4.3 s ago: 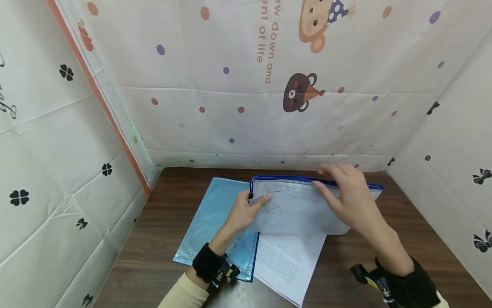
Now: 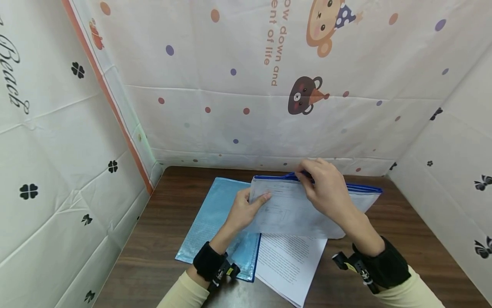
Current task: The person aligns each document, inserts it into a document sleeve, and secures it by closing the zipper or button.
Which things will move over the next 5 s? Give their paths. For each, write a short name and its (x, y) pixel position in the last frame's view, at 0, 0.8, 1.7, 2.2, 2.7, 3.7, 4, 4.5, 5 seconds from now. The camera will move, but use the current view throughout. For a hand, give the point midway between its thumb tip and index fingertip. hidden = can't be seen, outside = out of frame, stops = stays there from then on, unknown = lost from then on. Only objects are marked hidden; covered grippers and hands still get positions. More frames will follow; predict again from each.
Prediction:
translucent white zipper sleeve with papers: (308, 208) (307, 207) (304, 205) (302, 204) (302, 203) (298, 202) stops
left hand: (273, 195) (273, 195) (270, 193) (269, 193) (268, 193) (264, 191) stops
right hand: (298, 176) (307, 175) (316, 175) (319, 175) (323, 174) (331, 175) (334, 175) (337, 174) (340, 173)

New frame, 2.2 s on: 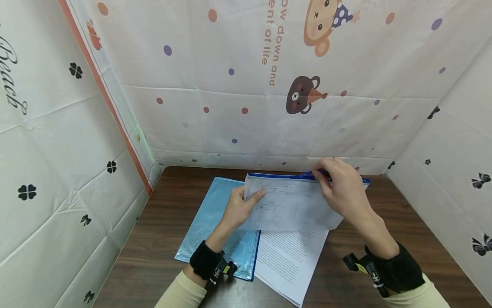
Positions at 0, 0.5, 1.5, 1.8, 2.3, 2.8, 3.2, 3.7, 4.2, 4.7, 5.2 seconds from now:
translucent white zipper sleeve with papers: (301, 203) (300, 202) (296, 201) (296, 201) (295, 201) (293, 200) (294, 200) (293, 199) (290, 198) stops
left hand: (267, 192) (266, 192) (263, 191) (263, 191) (262, 190) (261, 189) (261, 190) (259, 189) (256, 187) stops
right hand: (317, 174) (321, 173) (329, 174) (332, 174) (335, 173) (338, 172) (344, 173) (348, 171) (354, 171) (361, 172) (371, 172)

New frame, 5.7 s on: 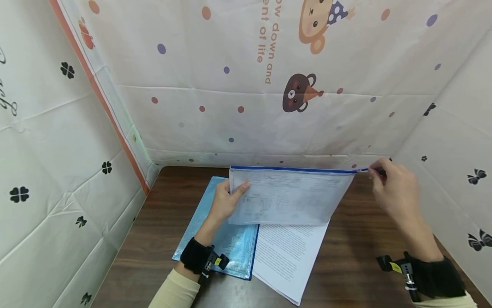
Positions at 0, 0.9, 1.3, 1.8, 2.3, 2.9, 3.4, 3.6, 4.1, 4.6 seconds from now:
translucent white zipper sleeve with papers: (286, 196) (303, 190) (322, 189) (308, 196) (291, 181) (317, 185) (338, 217) (341, 223) (341, 226) (342, 227)
left hand: (250, 185) (272, 193) (294, 218) (264, 180) (256, 184) (292, 188) (315, 214) (315, 212) (317, 217) (318, 223)
right hand: (376, 171) (335, 181) (344, 179) (336, 196) (327, 195) (359, 179) (372, 207) (373, 213) (372, 212) (363, 210)

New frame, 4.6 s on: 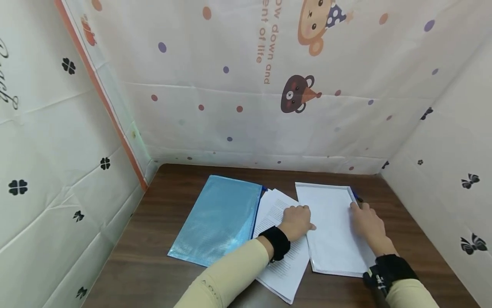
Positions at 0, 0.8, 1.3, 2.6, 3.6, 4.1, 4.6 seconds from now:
blue zipper document sleeve: (218, 222) (218, 222) (218, 222) (218, 222) (220, 229) (220, 221) (258, 186)
left hand: (313, 223) (262, 176) (243, 184) (253, 188) (242, 192) (227, 171) (228, 153)
right hand: (359, 212) (314, 186) (283, 192) (281, 199) (276, 203) (281, 196) (301, 173)

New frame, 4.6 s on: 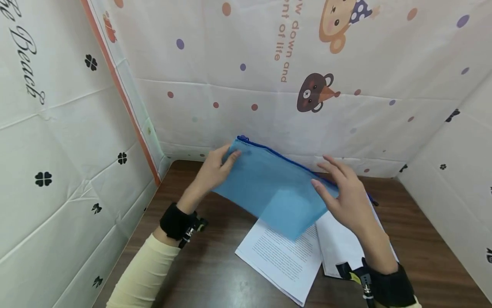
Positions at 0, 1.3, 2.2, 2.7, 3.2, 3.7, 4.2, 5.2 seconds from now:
blue zipper document sleeve: (275, 188) (318, 211) (311, 210) (306, 209) (308, 211) (308, 211) (308, 211) (300, 213)
left hand: (243, 152) (278, 197) (272, 196) (267, 195) (266, 195) (265, 195) (265, 195) (256, 194)
right hand: (317, 175) (273, 193) (278, 193) (286, 192) (291, 193) (296, 193) (301, 192) (309, 193)

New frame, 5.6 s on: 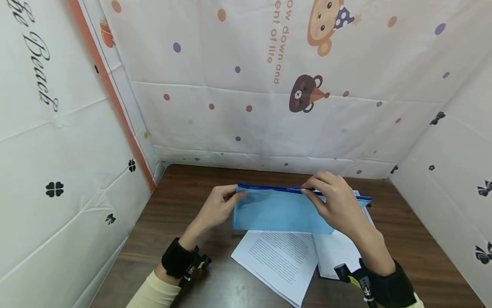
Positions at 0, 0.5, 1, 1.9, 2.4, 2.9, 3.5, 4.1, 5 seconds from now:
blue zipper document sleeve: (292, 210) (290, 209) (295, 199) (290, 204) (289, 202) (287, 202) (286, 201) (283, 201) (278, 196)
left hand: (249, 194) (247, 192) (251, 187) (247, 189) (246, 187) (244, 187) (242, 186) (237, 187) (234, 181)
right hand: (306, 192) (307, 191) (315, 181) (323, 186) (330, 183) (335, 184) (341, 182) (348, 181) (366, 177)

